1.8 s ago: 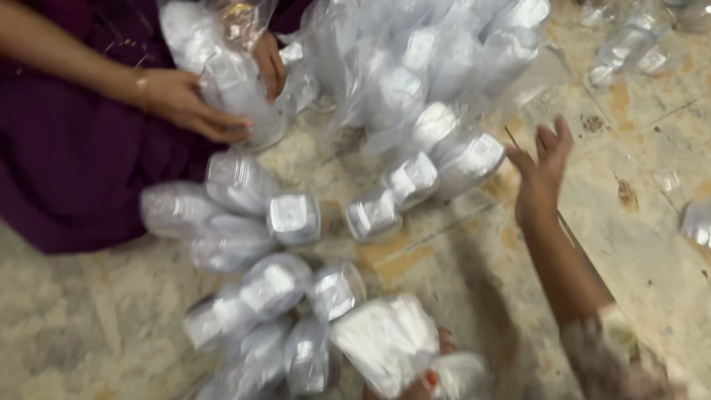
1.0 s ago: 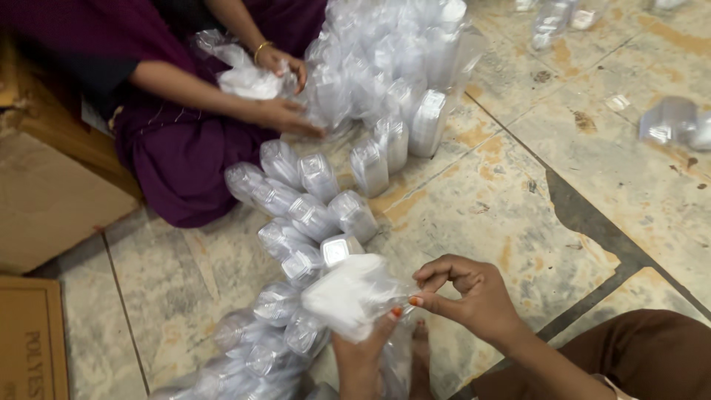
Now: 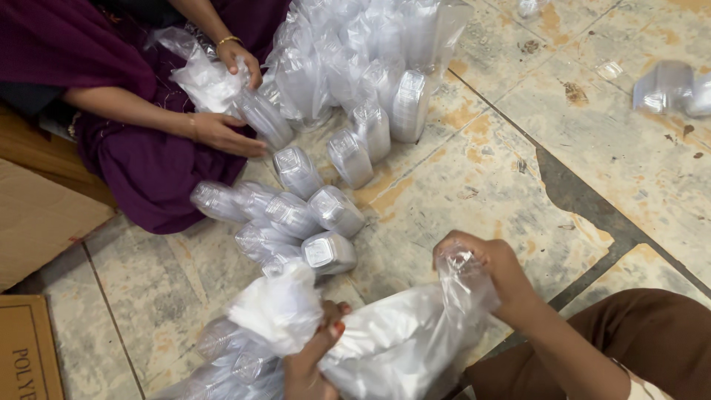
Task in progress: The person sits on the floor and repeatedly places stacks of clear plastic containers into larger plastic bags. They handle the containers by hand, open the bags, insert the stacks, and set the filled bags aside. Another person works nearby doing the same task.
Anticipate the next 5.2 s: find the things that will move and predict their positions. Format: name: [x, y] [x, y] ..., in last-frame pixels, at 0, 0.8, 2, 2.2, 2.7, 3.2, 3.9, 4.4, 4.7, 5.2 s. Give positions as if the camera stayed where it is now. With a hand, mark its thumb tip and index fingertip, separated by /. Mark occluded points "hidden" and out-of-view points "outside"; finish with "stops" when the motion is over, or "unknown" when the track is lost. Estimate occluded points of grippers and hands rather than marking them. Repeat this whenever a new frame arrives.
bundle of plastic bags: [333, 328] [378, 335] [369, 340] [380, 336] [383, 340] [388, 329] [398, 344] [373, 356] [403, 292] [368, 281]
stack of clear plastic containers: [329, 252] [329, 252] [329, 252] [329, 252] [329, 252] [356, 252] [382, 257] [434, 254] [525, 146] hidden
clear plastic bag: [450, 300] [433, 321] [443, 308] [434, 290] [347, 270] [376, 260] [409, 261] [436, 252] [518, 149] hidden
left hand: [338, 331]/[326, 306] [384, 321]/[382, 302] [380, 354]/[386, 319] [385, 316]/[374, 297] [371, 301]/[363, 294] [376, 288]/[362, 275] [369, 274]/[358, 269] [395, 315]/[389, 308] [409, 307]/[395, 293] [398, 287]/[393, 271]
right hand: [448, 264]/[437, 266] [398, 307]/[382, 287] [441, 202]/[438, 213] [399, 247]/[391, 227] [339, 257]/[313, 250] [366, 223]/[371, 227] [405, 250]/[403, 232] [412, 271]/[434, 240] [495, 150]/[550, 149] [466, 118]/[472, 94]

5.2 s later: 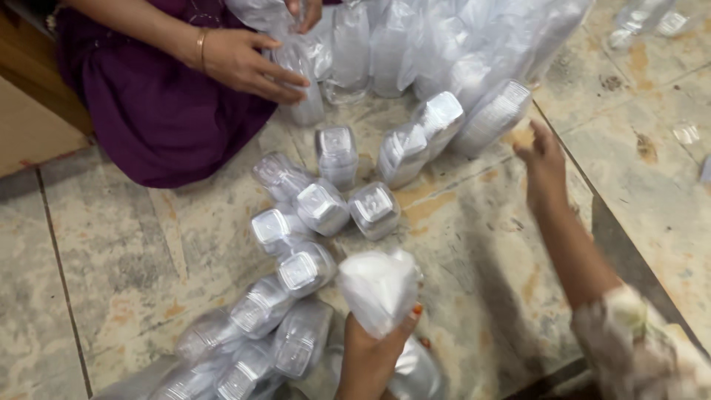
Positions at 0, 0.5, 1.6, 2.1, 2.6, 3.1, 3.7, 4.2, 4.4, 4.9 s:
bundle of plastic bags: [380, 298] [394, 332] [409, 352] [329, 320] [372, 363] [376, 355] [406, 346] [402, 361] [381, 369] [413, 318]
stack of clear plastic containers: [374, 210] [374, 210] [374, 210] [374, 210] [374, 210] [374, 210] [374, 210] [407, 235] [411, 249] [434, 254]
clear plastic bag: hidden hidden hidden [423, 341] [464, 335] [422, 343] [425, 260] [405, 233] [414, 250] [429, 255]
left hand: [415, 315]/[409, 292] [406, 342]/[396, 294] [424, 353]/[403, 299] [384, 332]/[368, 308] [350, 346]/[342, 307] [366, 341]/[385, 330] [421, 314]/[383, 274] [407, 296]/[385, 281] [395, 330]/[380, 306] [394, 315]/[387, 295]
right hand: [517, 142]/[530, 118] [418, 334]/[414, 280] [445, 326]/[418, 298] [473, 348]/[455, 312] [486, 275]/[470, 282] [456, 283]/[442, 290] [400, 199]/[395, 187] [413, 230]/[415, 220] [430, 250]/[431, 227] [415, 272]/[431, 253]

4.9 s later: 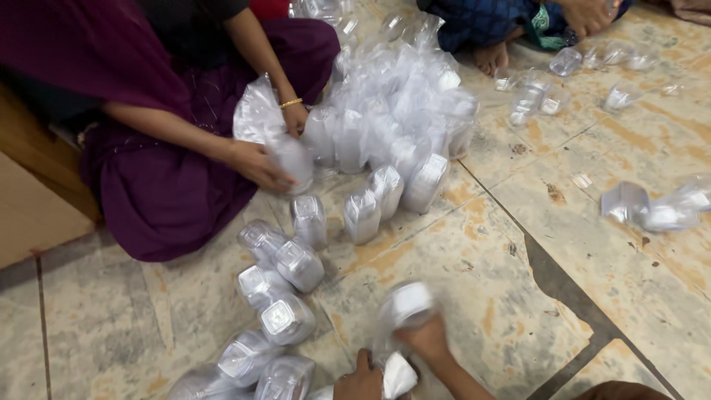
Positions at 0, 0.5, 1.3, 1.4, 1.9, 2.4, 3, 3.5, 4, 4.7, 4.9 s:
bundle of plastic bags: [397, 376] [392, 365] [381, 342] [388, 352] [337, 344] [382, 372] [374, 383] outside outside outside outside
stack of clear plastic containers: [409, 307] [494, 170] hidden hidden hidden hidden hidden hidden hidden hidden hidden
stack of clear plastic containers: [287, 320] [287, 320] [287, 320] [287, 320] [287, 320] [287, 320] [287, 320] [287, 320] [287, 320] [434, 325] [455, 317]
clear plastic bag: [405, 309] [495, 171] hidden hidden hidden hidden hidden hidden hidden hidden hidden
clear plastic bag: hidden hidden hidden hidden [408, 349] [414, 399] [416, 383] [380, 340] [294, 338] [422, 336] [457, 338]
left hand: [378, 375]/[369, 355] [379, 312]/[370, 300] [412, 339]/[396, 314] [426, 352]/[410, 324] [381, 358]/[366, 329] [394, 371]/[395, 353] [379, 377]/[381, 361] [367, 386]/[365, 377] [350, 392]/[342, 380] [407, 338]/[400, 331] [408, 338]/[393, 328]
right hand: [394, 327]/[407, 308] [457, 186]/[514, 183] [434, 345]/[425, 284] [418, 360]/[415, 303] [439, 347]/[425, 324] [427, 341]/[415, 337] [443, 308]/[436, 318] [369, 269]/[377, 260] [241, 301]/[238, 291] [456, 297]/[448, 298] [441, 310]/[449, 288]

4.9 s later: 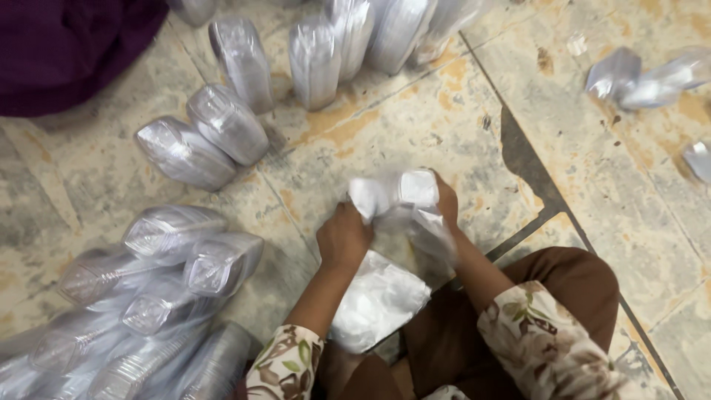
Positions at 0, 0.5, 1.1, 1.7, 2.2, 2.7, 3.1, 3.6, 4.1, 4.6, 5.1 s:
bundle of plastic bags: [372, 278] [364, 279] [319, 233] [352, 234] [354, 236] [351, 238] [365, 262] [321, 256] [351, 294] [349, 292] [326, 335]
stack of clear plastic containers: [418, 198] [410, 191] [458, 16] [443, 35] stops
clear plastic bag: [420, 217] [406, 196] [452, 27] [436, 49] stops
clear plastic bag: hidden hidden hidden hidden hidden [414, 267] [411, 296] [408, 269] [400, 244] [388, 256] [367, 273]
left hand: [367, 220]/[352, 211] [367, 218]/[344, 208] [324, 218]/[314, 196] [373, 233]/[360, 203] [380, 244]/[369, 219] [390, 255]/[371, 223] [397, 256]/[374, 220] [367, 260]/[353, 238] [327, 255]/[320, 229] [340, 260]/[356, 250] [335, 325]/[322, 295]
right hand: [403, 192]/[414, 170] [395, 199]/[419, 167] [433, 55]/[470, 36] [394, 203]/[383, 176] [402, 238]/[389, 197] [404, 223]/[400, 209] [398, 237]/[390, 220] [425, 261]/[408, 200] [439, 195]/[425, 198] [426, 186]/[417, 194] [359, 195]/[356, 190]

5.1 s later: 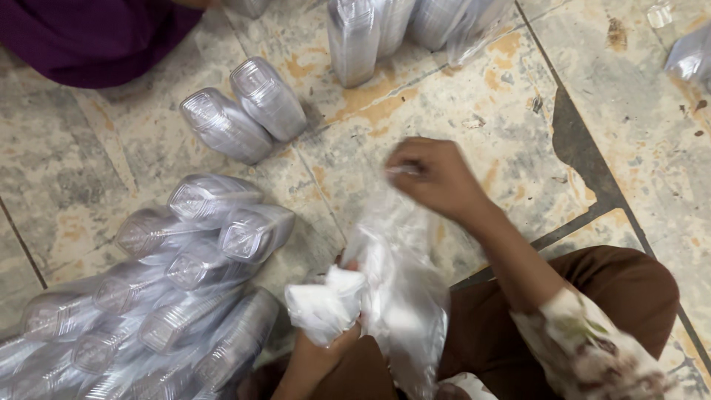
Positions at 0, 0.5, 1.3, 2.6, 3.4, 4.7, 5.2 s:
bundle of plastic bags: [350, 311] [335, 315] [352, 238] [392, 221] [382, 238] [355, 242] [358, 245]
stack of clear plastic containers: [256, 233] [256, 233] [335, 183] [416, 172] [406, 175] [474, 10] [474, 10]
clear plastic bag: [394, 256] [292, 258] [331, 188] [415, 182] [404, 178] [468, 30] [468, 30]
left hand: [359, 303]/[349, 273] [335, 314]/[324, 291] [343, 238]/[315, 201] [386, 195]/[376, 186] [358, 214]/[342, 200] [340, 218]/[328, 215] [385, 250]/[372, 203]
right hand: [390, 177]/[389, 171] [237, 226]/[230, 220] [368, 189]/[353, 174] [439, 158]/[434, 148] [388, 196]/[417, 150] [475, 101]/[486, 88] [403, 233]/[398, 195]

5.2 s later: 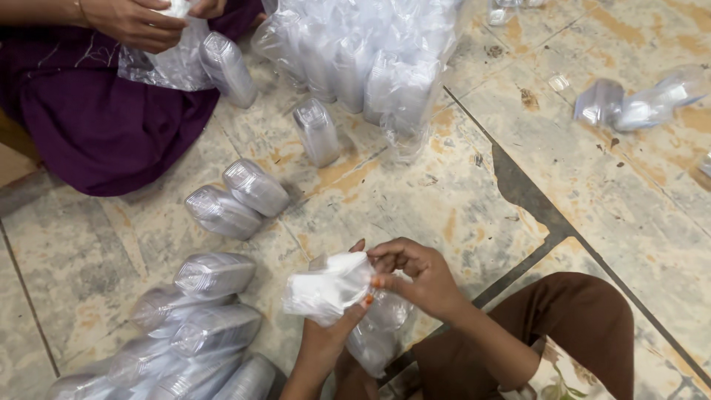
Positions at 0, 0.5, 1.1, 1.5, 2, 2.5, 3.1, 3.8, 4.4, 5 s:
bundle of plastic bags: [342, 298] [325, 302] [346, 306] [344, 314] [370, 315] [375, 330] [348, 314] [346, 284] [367, 299] [352, 302]
stack of clear plastic containers: [257, 187] [257, 187] [257, 187] [257, 187] [257, 187] [257, 187] [257, 187] [310, 192] [372, 220] [511, 159]
clear plastic bag: hidden [374, 283] [382, 305] [384, 284] [381, 331] [375, 324] [346, 233] [321, 186] [375, 223] [498, 167]
left hand: [365, 299]/[351, 259] [339, 305]/[319, 270] [352, 288]/[346, 273] [324, 285]/[330, 274] [357, 287]/[352, 271] [364, 309]/[369, 288] [334, 278]/[319, 264] [328, 245]/[310, 242] [357, 278]/[353, 269] [360, 298]/[360, 297]
right hand: [380, 282]/[372, 249] [390, 255]/[380, 256] [379, 276]/[366, 266] [403, 234]/[394, 243] [370, 271]/[358, 254] [386, 244]/[381, 265] [320, 177]/[315, 172] [312, 186]/[311, 176] [393, 259]/[404, 206] [475, 170]/[524, 171]

